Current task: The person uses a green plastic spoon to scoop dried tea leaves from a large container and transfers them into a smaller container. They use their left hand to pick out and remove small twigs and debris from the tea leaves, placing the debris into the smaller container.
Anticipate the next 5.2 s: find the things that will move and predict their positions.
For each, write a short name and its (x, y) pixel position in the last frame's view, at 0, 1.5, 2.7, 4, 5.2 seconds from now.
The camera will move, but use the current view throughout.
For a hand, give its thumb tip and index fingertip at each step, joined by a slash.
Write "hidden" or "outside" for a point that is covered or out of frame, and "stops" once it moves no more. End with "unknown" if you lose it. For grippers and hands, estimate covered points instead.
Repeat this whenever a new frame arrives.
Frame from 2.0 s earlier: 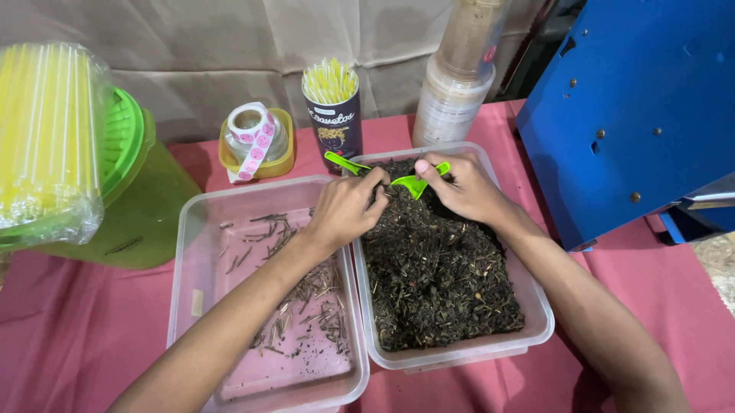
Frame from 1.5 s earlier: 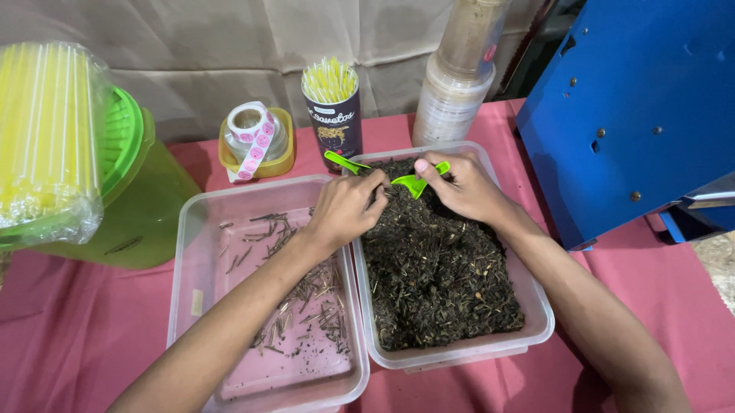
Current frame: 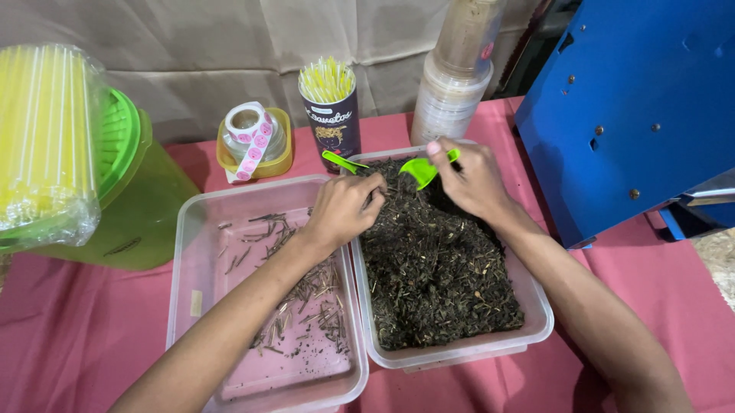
green plastic spoon: (424, 169) (430, 185) (430, 188) (433, 173) (447, 227)
left hand: (378, 196)/(379, 198) (378, 195)/(379, 197) (378, 195)/(379, 197) (383, 216)/(395, 202) (388, 211)/(393, 206)
right hand: (430, 148)/(438, 170) (417, 163)/(424, 190) (414, 166)/(422, 194) (437, 140)/(433, 171) (406, 191)/(429, 217)

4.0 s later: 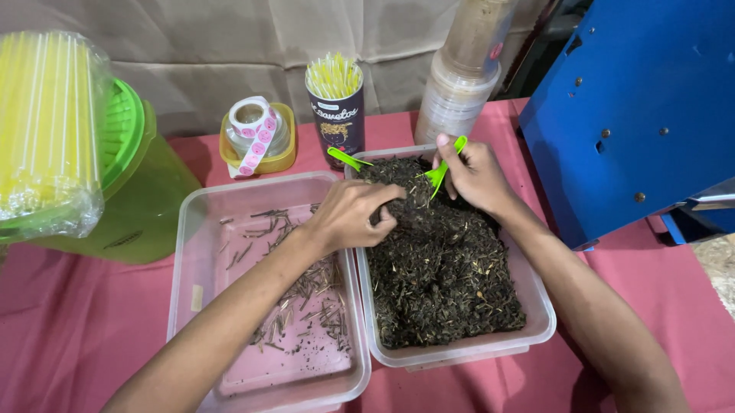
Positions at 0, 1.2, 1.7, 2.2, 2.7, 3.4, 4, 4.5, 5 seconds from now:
green plastic spoon: (439, 173) (452, 227) (428, 215) (429, 198) (428, 198) (431, 194) (440, 178) stops
left hand: (388, 215)/(400, 201) (394, 210)/(398, 205) (395, 215)/(398, 209) (391, 228)/(399, 203) (394, 223)/(394, 215) (393, 205)/(393, 200) (393, 210)/(396, 202) (397, 205)/(389, 208) (395, 201)/(388, 208)
right hand: (444, 140)/(439, 171) (412, 190)/(434, 216) (409, 178)/(420, 212) (417, 158)/(422, 196) (416, 160)/(424, 197) (421, 161)/(427, 194) (443, 144)/(440, 170) (445, 144)/(442, 168) (436, 144)/(435, 170)

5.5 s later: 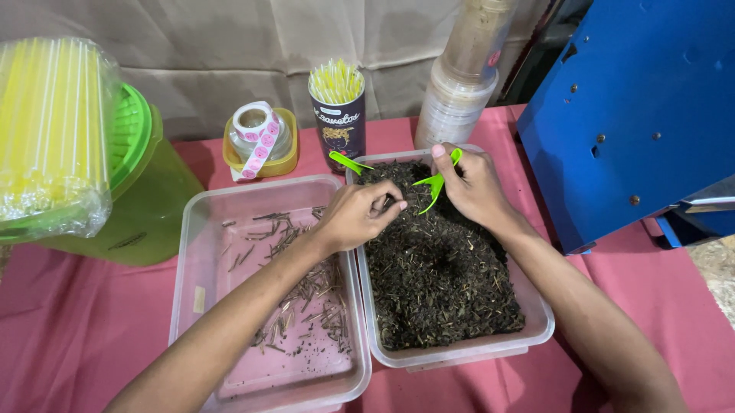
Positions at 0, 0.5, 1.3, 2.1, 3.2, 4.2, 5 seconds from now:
left hand: (397, 209)/(398, 206) (398, 217)/(406, 205) (398, 226)/(394, 216) (397, 226)/(393, 220) (393, 223)/(388, 218) (389, 225)/(392, 217) (399, 224)/(406, 214)
right hand: (435, 148)/(435, 175) (435, 148)/(435, 177) (434, 148)/(434, 177) (432, 149)/(433, 177) (433, 149)/(434, 177) (431, 157)/(443, 178) (425, 165)/(431, 197)

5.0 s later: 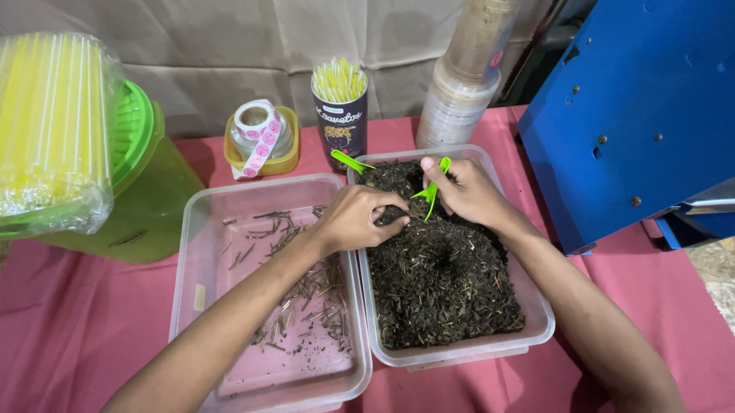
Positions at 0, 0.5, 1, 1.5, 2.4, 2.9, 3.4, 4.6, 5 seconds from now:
green plastic spoon: (431, 190) (433, 189) (437, 186) (436, 187) (436, 183) (469, 164) (448, 179) (459, 196) (455, 195)
left hand: (401, 223)/(408, 214) (400, 223)/(404, 214) (398, 209)/(400, 207) (405, 220)/(423, 203) (407, 221)/(414, 216) (405, 222)/(406, 219) (401, 216)/(395, 218) (403, 221)/(410, 215) (401, 218)/(401, 215)
right hand: (428, 164)/(433, 196) (431, 160)/(433, 192) (438, 150)/(436, 185) (439, 150)/(437, 185) (434, 148)/(437, 177) (469, 145)/(478, 150) (428, 181)/(449, 194) (444, 207)/(447, 207) (446, 199)/(467, 200)

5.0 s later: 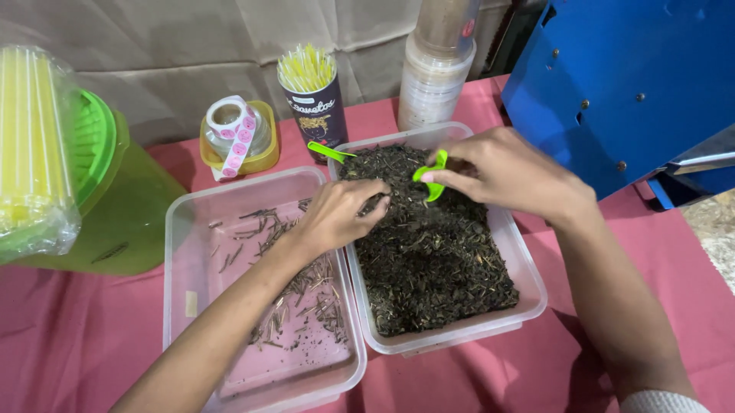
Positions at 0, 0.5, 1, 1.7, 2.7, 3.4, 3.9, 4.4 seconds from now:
green plastic spoon: (432, 178) (483, 210) (429, 142) (429, 146) (404, 149) (357, 260) (370, 280) (395, 271)
left hand: (384, 205)/(384, 202) (374, 194)/(392, 182) (372, 178)/(382, 160) (388, 172)/(390, 165) (378, 177)/(378, 170) (307, 288)/(319, 281) (326, 259)/(331, 250) (345, 193)/(333, 192)
right hand: (423, 183)/(445, 182) (454, 210)/(512, 198) (441, 147)/(444, 140) (437, 121)/(447, 131) (408, 157)/(411, 151) (357, 246)/(350, 253) (396, 271)/(382, 287) (404, 259)/(376, 270)

